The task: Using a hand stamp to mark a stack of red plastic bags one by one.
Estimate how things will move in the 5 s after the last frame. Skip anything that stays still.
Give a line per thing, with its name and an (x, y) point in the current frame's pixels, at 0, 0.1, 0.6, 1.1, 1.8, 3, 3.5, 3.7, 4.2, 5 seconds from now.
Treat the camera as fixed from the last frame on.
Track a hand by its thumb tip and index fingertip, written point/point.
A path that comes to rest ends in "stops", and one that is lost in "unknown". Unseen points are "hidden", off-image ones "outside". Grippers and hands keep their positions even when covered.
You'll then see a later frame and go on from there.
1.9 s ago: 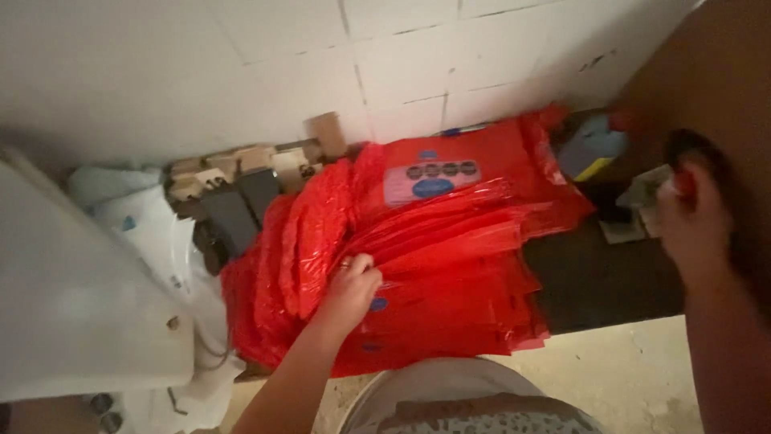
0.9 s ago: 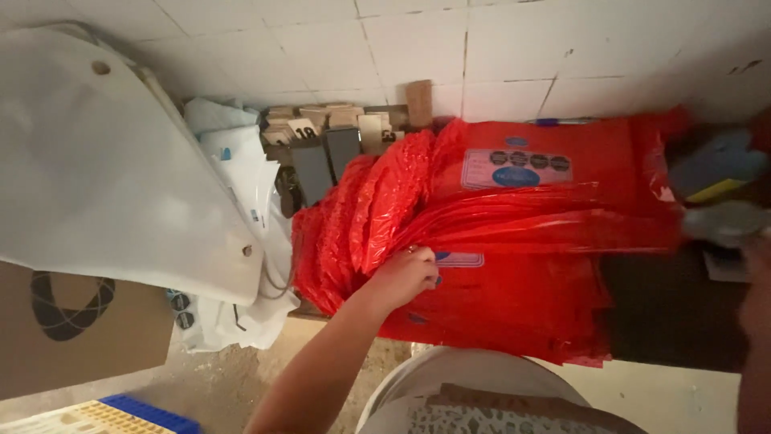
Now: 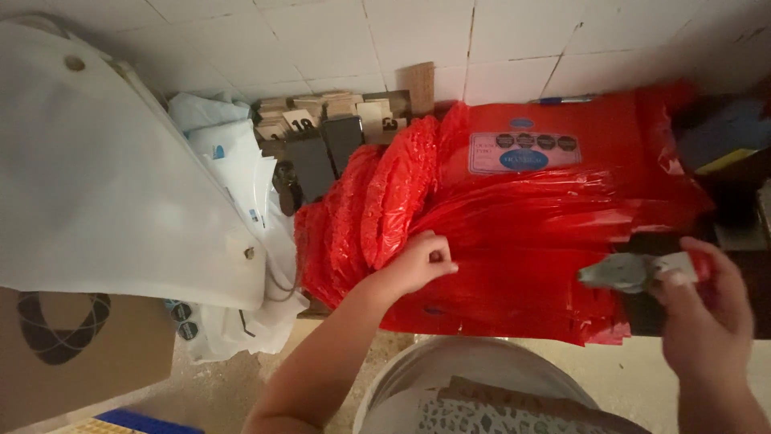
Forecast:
gray hand stamp with red and white handle: (638, 271) (592, 279) (482, 245) (501, 265) outside hidden (496, 241) (557, 218) (481, 254) outside
stack of red plastic bags: (512, 259) (508, 256) (516, 248) (506, 244) (517, 255) (525, 252) (514, 255) (504, 255) (511, 246) (520, 253)
left hand: (456, 266)/(443, 267) (453, 250)/(443, 255) (435, 281)/(449, 256) (444, 242)/(442, 239) (440, 275)/(453, 246) (441, 235)/(438, 231) (442, 283)/(446, 269) (450, 266)/(447, 265) (447, 272)/(453, 264) (456, 248)/(455, 248)
right hand: (662, 272)/(680, 243) (611, 277)/(623, 249) (475, 251)/(484, 223) (497, 272)/(512, 238) outside unknown

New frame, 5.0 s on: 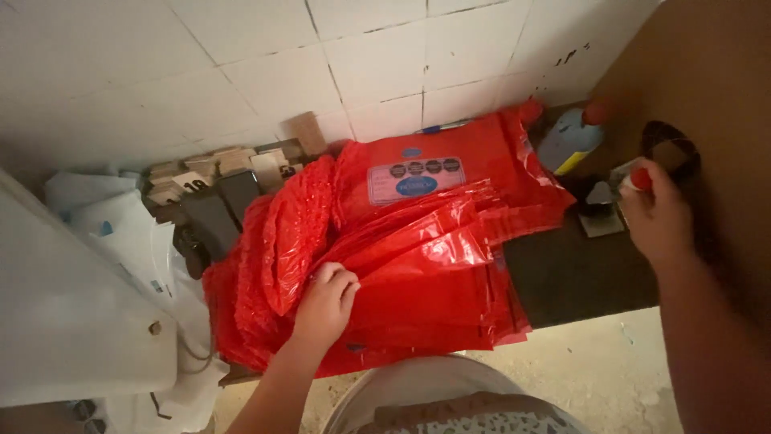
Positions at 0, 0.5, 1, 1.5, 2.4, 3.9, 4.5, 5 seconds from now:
gray hand stamp with red and white handle: (617, 189) (602, 183) (494, 230) (379, 280) (412, 256) (609, 177) (364, 279) (420, 263)
stack of red plastic bags: (416, 277) (418, 271) (412, 278) (411, 271) (393, 287) (409, 280) (402, 273) (398, 286)
left hand: (354, 285)/(357, 283) (350, 280)/(353, 280) (351, 286)/(343, 269) (349, 321)/(349, 308) (340, 278)/(338, 278) (346, 288)/(342, 288) (344, 325)/(344, 288) (347, 326)/(348, 297)
right hand: (628, 191)/(636, 165) (611, 181)/(615, 157) unknown

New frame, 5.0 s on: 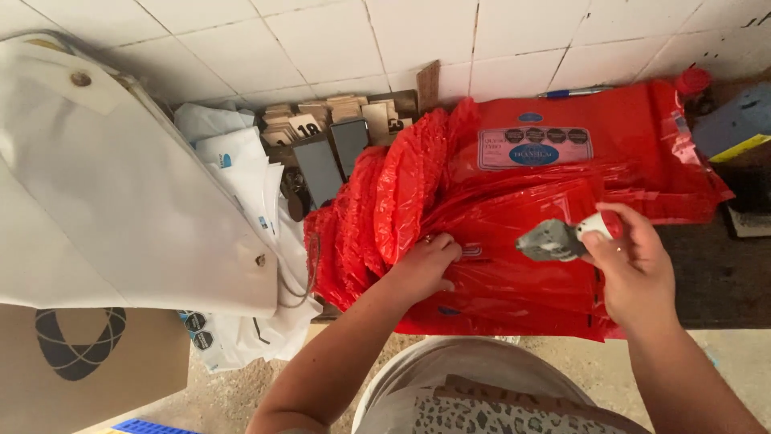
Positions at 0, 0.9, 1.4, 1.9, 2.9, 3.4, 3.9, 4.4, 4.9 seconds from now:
gray hand stamp with red and white handle: (567, 236) (483, 256) (547, 224) outside outside (493, 253) (606, 242) (494, 254) (669, 254)
stack of red plastic bags: (512, 259) (518, 241) (513, 261) (531, 258) (532, 257) (530, 243) (521, 258) (531, 243) (532, 257)
left hand: (450, 291)/(455, 262) (448, 234)/(445, 237) (449, 273)/(448, 265) (455, 257)/(456, 254) (450, 246)/(444, 241) (458, 288)/(459, 260) (459, 269)/(457, 271) (461, 246)/(454, 242) (447, 249)/(452, 249)
right hand: (590, 235)/(599, 210) (476, 269)/(483, 244) (566, 221)/(573, 192) outside outside (491, 266)/(494, 240) (634, 244)/(645, 214) (491, 266)/(499, 239) (699, 250)/(708, 233)

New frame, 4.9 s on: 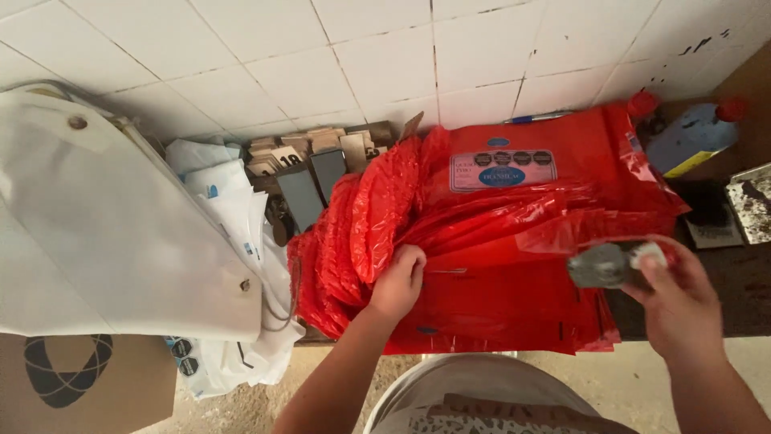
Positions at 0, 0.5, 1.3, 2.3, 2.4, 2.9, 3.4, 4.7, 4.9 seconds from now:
gray hand stamp with red and white handle: (617, 263) (643, 293) hidden (655, 287) (655, 287) (655, 287) (540, 287) hidden hidden
blue ink bottle with yellow label: (690, 141) (690, 141) (690, 141) (690, 141) (690, 141) (690, 141) (690, 141) (672, 195) (670, 201)
stack of red plastic bags: (496, 271) (503, 271) (497, 276) (477, 274) (474, 270) (508, 267) (503, 263) (518, 273) (518, 273)
left hand: (417, 266)/(421, 267) (442, 290)/(436, 294) (425, 250)/(428, 254) (408, 304)/(418, 298) (437, 325)/(429, 287) (460, 277)/(450, 246) (463, 266)/(452, 240) (521, 299)/(515, 287) (558, 306)/(551, 296)
right hand: (644, 258)/(651, 242) (670, 287)/(674, 269) (609, 273)/(620, 236) (484, 294)/(484, 277) (485, 320)/(480, 302) (663, 330)/(638, 264) (539, 315)/(526, 272) unknown

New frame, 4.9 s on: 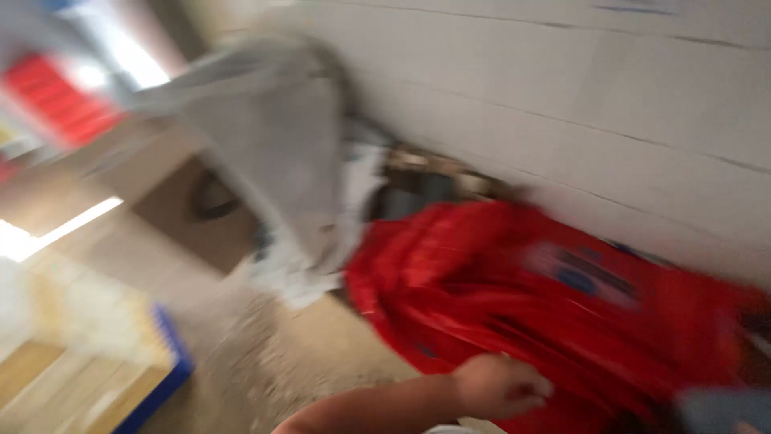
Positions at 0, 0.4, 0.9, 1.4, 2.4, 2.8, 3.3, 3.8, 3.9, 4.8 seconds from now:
blue ink bottle with yellow label: (723, 410) outside outside outside outside stops
left hand: (538, 406)/(539, 397) outside outside outside outside outside outside outside outside outside
right hand: (664, 412)/(762, 386) outside outside outside outside outside outside outside outside outside

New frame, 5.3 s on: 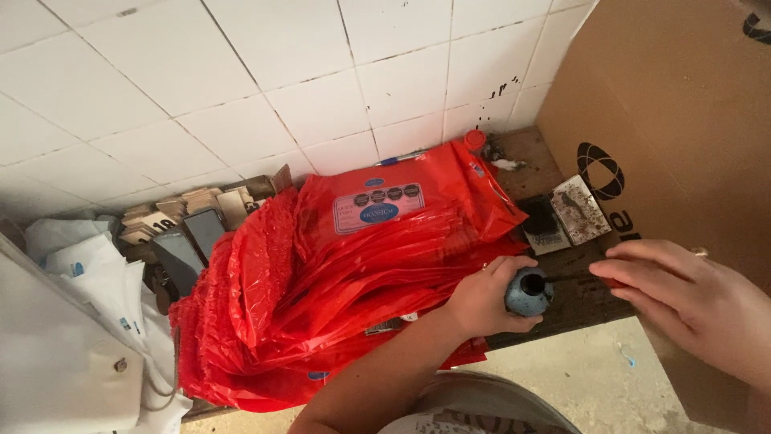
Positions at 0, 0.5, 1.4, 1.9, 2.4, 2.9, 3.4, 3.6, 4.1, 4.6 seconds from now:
red bottle cap with applicator stick: (617, 278) (650, 269) (620, 270) (620, 271) (627, 271) (647, 264) (620, 277) (621, 276) (636, 274) (626, 274)
right hand: (627, 294)/(597, 265) (656, 291)/(624, 262) (630, 294)/(600, 265) (633, 295)/(601, 271) (633, 297)/(604, 268) (652, 287)/(624, 265) (634, 302)/(599, 278) (632, 306)/(598, 277) (642, 301)/(613, 273) (631, 303)/(603, 272)

